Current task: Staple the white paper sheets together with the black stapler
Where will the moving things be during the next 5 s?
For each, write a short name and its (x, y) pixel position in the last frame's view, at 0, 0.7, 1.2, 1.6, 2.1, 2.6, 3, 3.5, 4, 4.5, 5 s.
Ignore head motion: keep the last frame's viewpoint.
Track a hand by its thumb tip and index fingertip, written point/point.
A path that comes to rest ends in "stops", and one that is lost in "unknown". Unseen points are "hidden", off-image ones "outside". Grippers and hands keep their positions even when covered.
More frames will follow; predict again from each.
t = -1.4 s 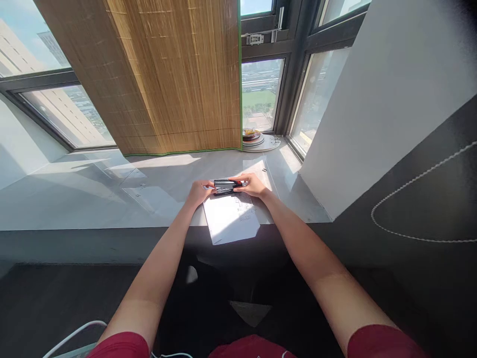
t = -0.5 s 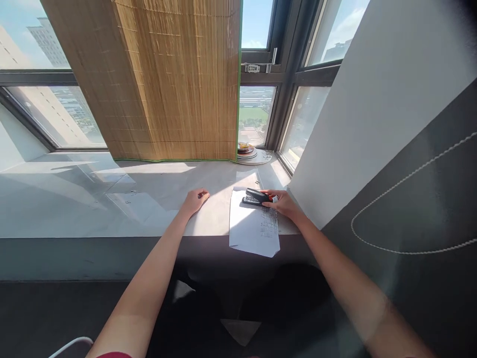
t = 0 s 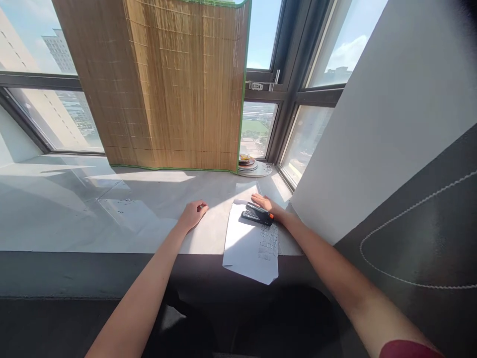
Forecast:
black stapler with orange button: (257, 214) (189, 207) (189, 207) (189, 207) (196, 207) (234, 207) (234, 203) (241, 189) (244, 190) (242, 188) (237, 194)
white paper sheets: (252, 242) (178, 236) (178, 236) (178, 236) (184, 236) (230, 234) (229, 231) (229, 224) (233, 208) (234, 209) (237, 206)
left hand: (208, 206)/(208, 211) (158, 210)/(157, 206) (157, 208)/(158, 207) (158, 209)/(159, 207) (157, 209)/(159, 207) (214, 212)/(220, 204) (214, 212)/(220, 206) (223, 191)/(225, 194) (217, 185)/(219, 187) (229, 194)/(236, 195) (222, 191)/(227, 188)
right hand: (255, 203)/(250, 199) (191, 202)/(185, 194) (192, 200)/(185, 194) (191, 201)/(184, 198) (199, 206)/(193, 204) (235, 200)/(229, 199) (234, 204)/(230, 193) (243, 189)/(242, 183) (243, 190)/(242, 184) (242, 187)/(241, 182) (242, 188)/(239, 185)

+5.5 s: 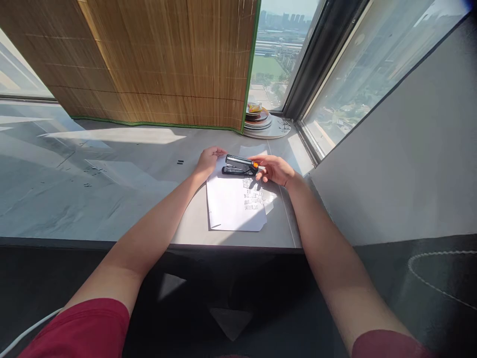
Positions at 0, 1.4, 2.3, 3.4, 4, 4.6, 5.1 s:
black stapler with orange button: (241, 166) (241, 166) (236, 156) (241, 169) stops
left hand: (220, 157)/(225, 154) (194, 131)/(216, 141) (210, 135)/(218, 151) (226, 143)/(225, 146) (228, 145)/(224, 141) (226, 140)/(225, 138) (233, 149)/(234, 148)
right hand: (259, 164)/(248, 160) (253, 152)/(249, 157) (243, 161)/(233, 161) (241, 174)/(239, 164) (245, 159)/(239, 149) (234, 170)/(227, 151) (234, 168)/(227, 154)

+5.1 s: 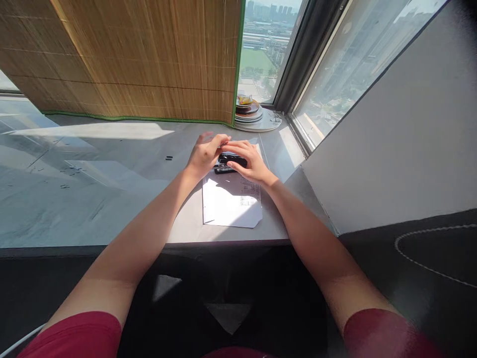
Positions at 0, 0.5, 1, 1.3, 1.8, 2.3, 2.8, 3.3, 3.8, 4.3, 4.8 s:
black stapler with orange button: (231, 163) (231, 163) (231, 163) (231, 163) (232, 163) (238, 156) (237, 157) (238, 156) (237, 156) (243, 154) (242, 155)
strip of metal staples: (169, 157) (169, 157) (180, 154) (185, 152) (194, 149) (211, 151) (213, 154) (214, 155) stops
strip of metal staples: hidden (226, 142) (261, 149) (261, 152) (261, 152) hidden hidden hidden hidden hidden hidden
left hand: (224, 142)/(225, 142) (226, 144)/(228, 142) (191, 156)/(174, 149) (195, 156)/(186, 150) (199, 152)/(201, 150) (215, 154)/(217, 151) (216, 159)/(218, 148) (214, 161)/(218, 147) (216, 161)/(220, 148) (218, 161)/(218, 148) (221, 162)/(220, 149)
right hand: (226, 162)/(218, 148) (230, 155)/(224, 145) (265, 152)/(263, 151) (263, 145)/(261, 147) (230, 168)/(229, 157) (237, 160)/(237, 154) (237, 161)/(237, 153) (237, 162)/(236, 153) (236, 162)/(236, 153) (242, 159)/(241, 152) (242, 160)/(241, 152)

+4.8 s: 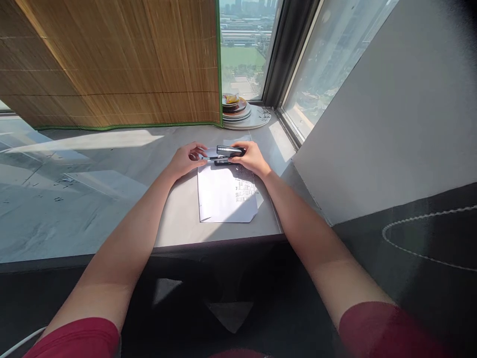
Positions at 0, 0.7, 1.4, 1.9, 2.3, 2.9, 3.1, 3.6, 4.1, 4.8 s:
black stapler with orange button: (230, 154) (227, 160) (236, 148) (276, 176) (285, 195) (280, 195) (278, 196) (276, 196) (275, 196) (279, 192)
left hand: (210, 163)/(208, 151) (215, 166)/(211, 157) (210, 161)/(212, 154) (221, 163)/(226, 160) (243, 205)/(250, 204) (244, 218)/(262, 215) (246, 221)/(265, 213) (250, 223)/(266, 212) (251, 224)/(265, 212) (245, 217)/(257, 206)
right hand: (230, 159)/(229, 152) (226, 164)/(226, 154) (234, 153)/(235, 144) (269, 180)/(274, 171) (278, 200)/(281, 187) (273, 199)/(267, 184) (272, 199)/(260, 185) (270, 198)/(257, 185) (267, 199)/(256, 189) (278, 191)/(282, 175)

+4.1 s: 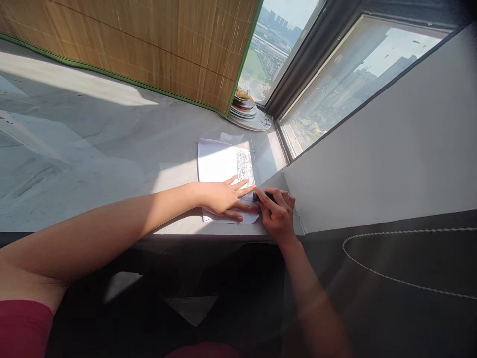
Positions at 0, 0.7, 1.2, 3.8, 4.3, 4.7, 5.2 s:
black stapler with orange button: (265, 199) (269, 196) (245, 173) (184, 173) (184, 173) (204, 172) (222, 172)
white paper sheets: (227, 180) (227, 180) (224, 179) (176, 181) (176, 180) (198, 181) (221, 183)
left hand: (243, 222)/(256, 212) (240, 214)/(250, 206) (212, 116)/(202, 139) (216, 129)/(213, 138) (220, 140)/(217, 142) (188, 132)/(198, 148) (206, 132)/(194, 151)
right hand: (261, 200)/(253, 188) (272, 195)/(278, 182) (246, 174)/(251, 176) (145, 158)/(152, 152) (160, 143)/(161, 128) unknown

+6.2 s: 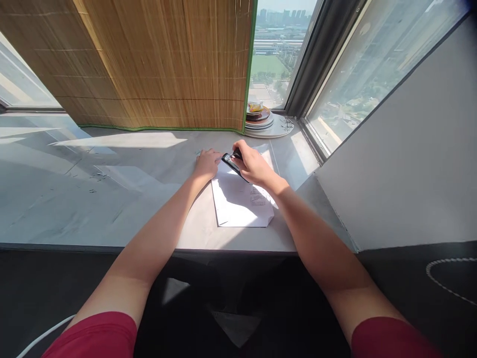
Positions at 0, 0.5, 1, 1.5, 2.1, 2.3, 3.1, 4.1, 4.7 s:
black stapler with orange button: (236, 163) (231, 174) (235, 168) (238, 162) (238, 162) (238, 162) (239, 151) (244, 148) (240, 154)
left hand: (218, 160)/(225, 158) (218, 161)/(226, 160) (217, 159)/(225, 160) (218, 160)/(224, 160) (205, 136)/(214, 148) (197, 133)/(210, 142) (198, 133)/(211, 140) (210, 142)/(213, 138) (220, 141)/(213, 140)
right hand: (233, 161)/(229, 155) (226, 171)/(217, 166) unknown

